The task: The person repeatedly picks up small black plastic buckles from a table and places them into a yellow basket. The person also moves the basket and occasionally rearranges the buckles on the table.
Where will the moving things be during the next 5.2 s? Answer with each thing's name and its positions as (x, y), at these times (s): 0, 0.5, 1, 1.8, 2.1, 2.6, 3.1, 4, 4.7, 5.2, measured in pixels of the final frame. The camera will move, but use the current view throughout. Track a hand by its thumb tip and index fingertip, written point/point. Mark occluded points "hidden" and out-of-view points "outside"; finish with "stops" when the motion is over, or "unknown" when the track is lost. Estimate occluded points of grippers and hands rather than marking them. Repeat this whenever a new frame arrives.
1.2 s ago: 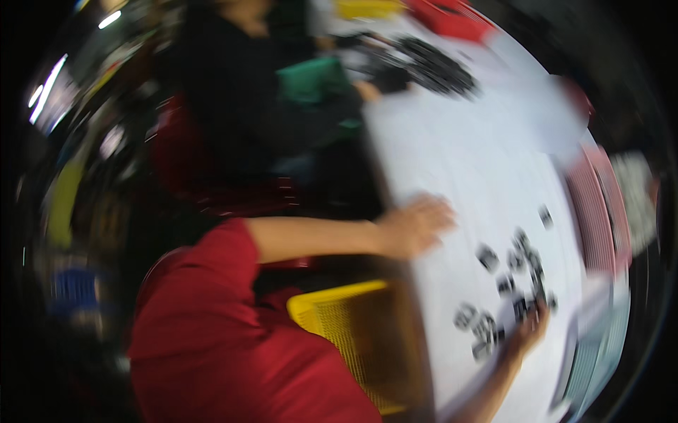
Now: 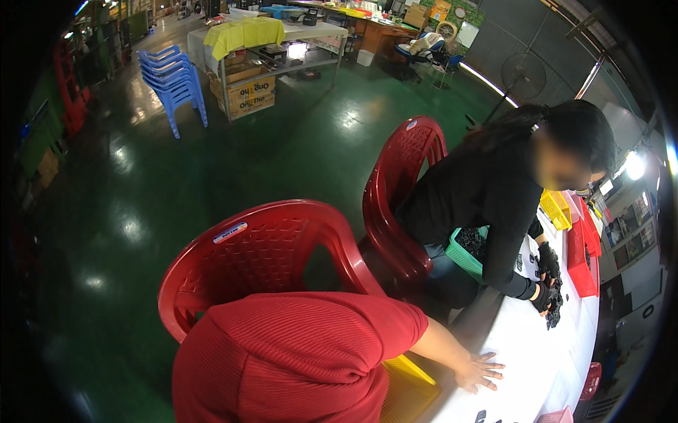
black plastic buckle: (520, 417) (520, 417) (520, 417) (520, 417) (520, 417) (502, 416) stops
black plastic buckle: hidden hidden hidden hidden (496, 412) (481, 421) stops
right hand: (488, 377)/(494, 374) (485, 382)/(491, 378) (483, 420)/(486, 416) outside outside outside outside outside outside outside

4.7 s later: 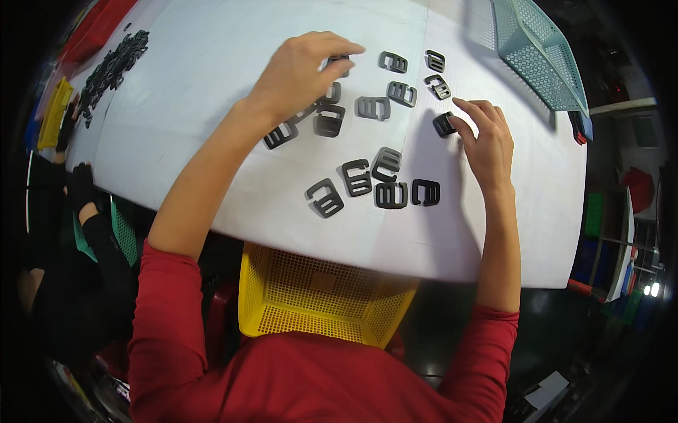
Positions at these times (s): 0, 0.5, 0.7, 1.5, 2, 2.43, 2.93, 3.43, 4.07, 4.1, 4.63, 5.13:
yellow plastic basket: (324, 296) (324, 296) (324, 296) (324, 296) (324, 296) (324, 296) (324, 296) (324, 296) (324, 296) (320, 297) (344, 284) hidden
black plastic buckle: (329, 93) (329, 93) (329, 93) (329, 93) (329, 93) (329, 93) (329, 93) (355, 100) hidden hidden hidden hidden
black plastic buckle: (402, 93) (402, 93) (402, 93) (402, 93) (402, 93) (402, 93) (402, 93) (381, 94) hidden hidden hidden hidden
black plastic buckle: (445, 125) (446, 123) (447, 123) (447, 123) (447, 123) (447, 123) (450, 127) (414, 132) hidden hidden hidden hidden
black plastic buckle: (373, 108) (371, 125) (365, 126) (365, 126) (365, 126) (365, 126) (365, 126) (365, 126) hidden hidden hidden hidden
black plastic buckle: (325, 198) (325, 198) (325, 198) (331, 203) (314, 206) (322, 208) hidden hidden hidden hidden hidden hidden
black plastic buckle: (357, 178) (357, 178) (357, 178) (357, 178) (357, 178) (327, 176) hidden hidden hidden hidden hidden hidden
black plastic buckle: (425, 192) (425, 192) (425, 192) (423, 204) (422, 211) hidden hidden hidden hidden hidden hidden hidden
left hand: (353, 70)/(361, 57) (304, 127)/(308, 100) (303, 113)/(306, 93) (318, 210)/(333, 183) (287, 201)/(288, 164) (291, 194)/(305, 160) (329, 62)/(324, 40) (372, 75)/(376, 64) (244, 266)/(232, 245) (253, 274)/(247, 252) (227, 274)/(244, 237) (277, 120)/(281, 98)
right hand: (447, 120)/(448, 106) (384, 120)/(380, 114) (362, 104)/(355, 95) (394, 199)/(393, 173) (410, 173)/(420, 144) (318, 217)/(324, 170) (442, 112)/(449, 88) (394, 75)/(391, 64) (414, 287)/(435, 269) (409, 292)/(430, 274) (469, 351)/(461, 308) unknown

